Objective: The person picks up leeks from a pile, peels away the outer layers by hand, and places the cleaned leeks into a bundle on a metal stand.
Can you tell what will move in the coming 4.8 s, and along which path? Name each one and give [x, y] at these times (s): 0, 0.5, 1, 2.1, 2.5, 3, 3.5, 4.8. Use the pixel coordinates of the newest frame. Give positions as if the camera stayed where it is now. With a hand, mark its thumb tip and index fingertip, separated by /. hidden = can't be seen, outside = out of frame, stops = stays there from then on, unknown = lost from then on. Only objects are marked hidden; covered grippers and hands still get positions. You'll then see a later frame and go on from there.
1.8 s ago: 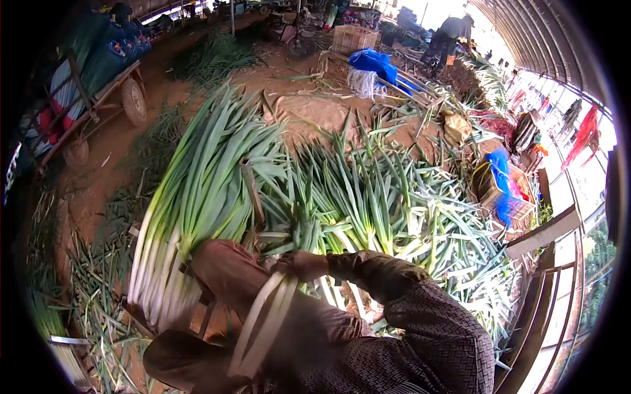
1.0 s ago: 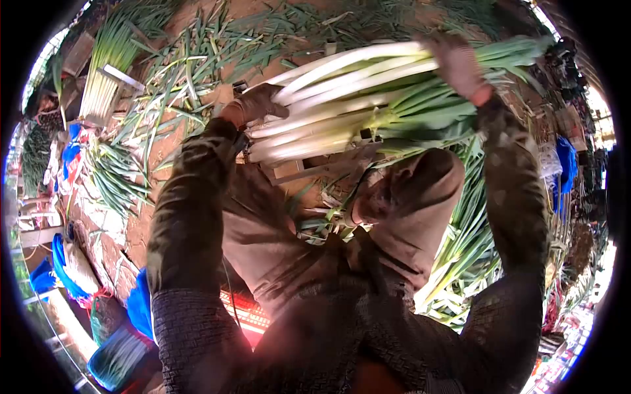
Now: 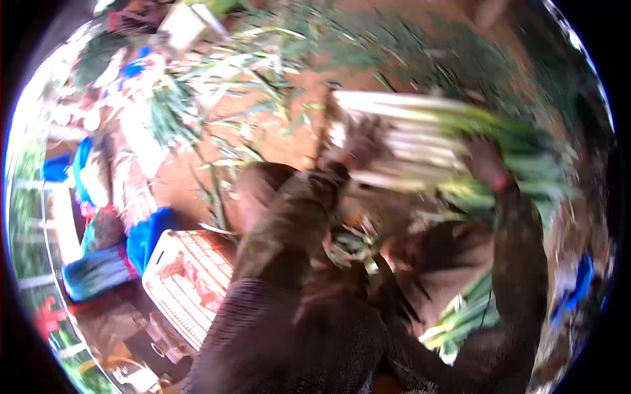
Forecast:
pair of leeks: hidden hidden hidden [438, 316] [442, 318] [434, 315] [457, 343] [462, 352]
left hand: [390, 153]/[390, 125] [389, 155]/[387, 124] [385, 153]/[391, 125] [358, 124]/[364, 105] [365, 126]/[369, 111] [364, 127]/[369, 112] [467, 347]/[465, 336] [426, 367]/[424, 361]
right hand: [464, 157]/[463, 133] [499, 162]/[503, 144] [525, 183]/[534, 163] [416, 328]/[420, 331] [421, 326]/[422, 327] [404, 320]/[401, 322] [444, 347]/[435, 345] [443, 357]/[440, 349]

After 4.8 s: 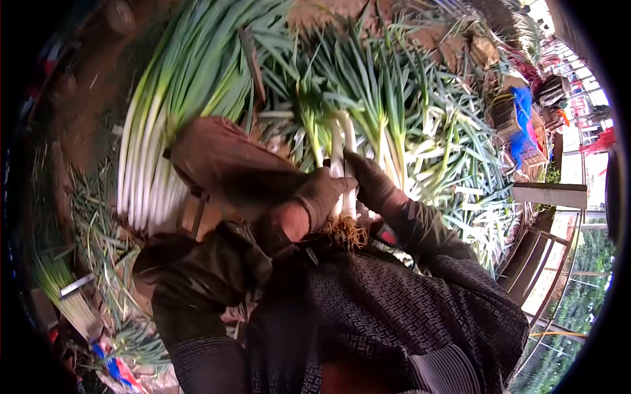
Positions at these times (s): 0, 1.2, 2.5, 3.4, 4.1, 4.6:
pair of leeks: [342, 130] [253, 28] [246, 43] [205, 96] [282, 15] [253, 25]
left hand: [354, 182]/[353, 180] [200, 242]/[185, 212] [176, 198]/[163, 187] [176, 100]/[178, 102] [174, 186]/[170, 181] [196, 163]/[189, 155]
right hand: [348, 156]/[338, 159] [278, 3]/[243, 14] outside [188, 76]/[186, 69] outside outside

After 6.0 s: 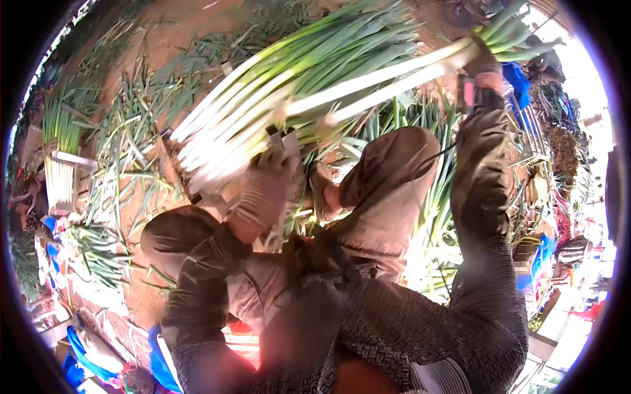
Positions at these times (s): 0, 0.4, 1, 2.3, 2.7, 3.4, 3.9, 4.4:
pair of leeks: [439, 62] [396, 85] [285, 23] [258, 68] [256, 76] [266, 72] [251, 81] hidden
left hand: [287, 195]/[291, 170] [334, 158]/[331, 126] [187, 99]/[184, 81] [200, 126]/[198, 121] [201, 127]/[198, 124] [200, 131]/[198, 129] [200, 134]/[199, 131] [231, 118]/[213, 100]
right hand: [473, 33]/[464, 30] [425, 49]/[411, 42] outside [275, 67]/[265, 60] [274, 83]/[264, 77] [356, 69]/[344, 57] [261, 88]/[260, 81] [260, 89]/[266, 86]

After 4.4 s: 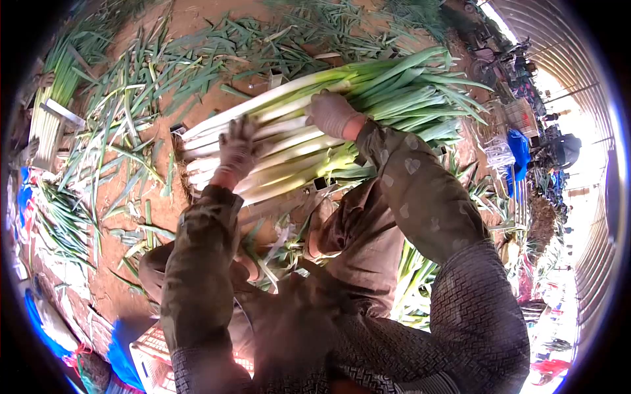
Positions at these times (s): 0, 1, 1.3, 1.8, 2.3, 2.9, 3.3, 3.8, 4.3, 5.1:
single long leek: hidden hidden hidden hidden hidden [380, 260] [380, 260] [406, 252] [420, 254] [443, 235]
left hand: [267, 144]/[252, 115] [269, 152]/[257, 122] [269, 152]/[259, 121] [266, 151]/[257, 120] [256, 147]/[252, 121] [256, 138]/[256, 118] [250, 136]/[250, 117] [243, 137]/[247, 117] [276, 132]/[278, 98] [395, 309]/[386, 290]
right hand: [310, 122]/[316, 120] [377, 129]/[372, 84] [386, 124]/[382, 79] [404, 117]/[405, 79] [463, 178]/[472, 163] [373, 283]/[376, 284] [389, 268]/[387, 269] [400, 264]/[396, 264] [425, 261]/[417, 255] [443, 225]/[435, 218]

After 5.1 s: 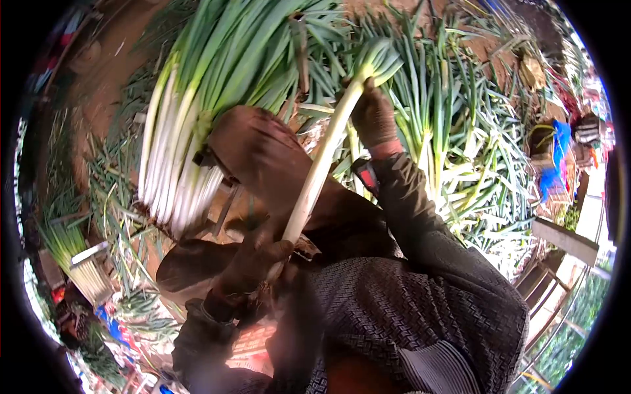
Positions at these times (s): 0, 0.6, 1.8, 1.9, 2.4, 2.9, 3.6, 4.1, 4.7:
single long leek: [349, 100] [331, 120] [363, 118] [376, 109] [458, 61] [456, 61] [419, 45] [409, 35] [389, 42]
left hand: [291, 244]/[300, 216] [297, 211]/[305, 201] [342, 205]/[341, 192] [345, 197]/[343, 181] [389, 141]/[385, 137] [333, 88]/[327, 78] [379, 120]/[372, 117] [389, 130]/[382, 114] [365, 139]/[363, 136]
right hand: [359, 85]/[345, 86] [352, 94]/[351, 99] [363, 123]/[365, 117] [372, 93]/[372, 89] [478, 42]/[461, 32] [472, 45]/[460, 35] [437, 21]/[420, 18] [426, 18]/[405, 17] [407, 16]/[384, 23]

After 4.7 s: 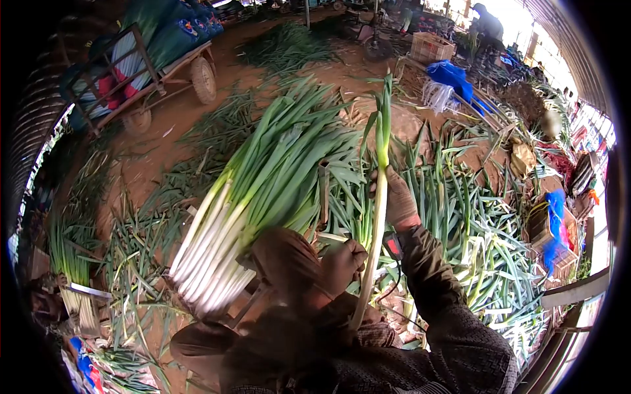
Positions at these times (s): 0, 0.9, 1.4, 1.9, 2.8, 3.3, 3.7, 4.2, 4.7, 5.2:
single long leek: [382, 187] [376, 185] [365, 175] [362, 186] [381, 194] [399, 195] [406, 196] [418, 175] [422, 186] [372, 228]
left hand: [364, 254]/[363, 253] [352, 266]/[351, 264] [334, 272]/[350, 274] [337, 270]/[346, 271] [326, 264]/[323, 254] [346, 254]/[344, 244] [371, 281]/[370, 277] [304, 230]/[301, 219] [357, 265]/[349, 251] [357, 270]/[345, 263]
right hand: [391, 168]/[378, 175] [382, 161]/[375, 161] [373, 162]/[365, 161] [374, 161]/[370, 160] [392, 165]/[391, 163] [408, 181]/[410, 181] [413, 176]/[413, 177] [446, 165]/[450, 164] [452, 160]/[448, 159] [374, 231]/[365, 231]

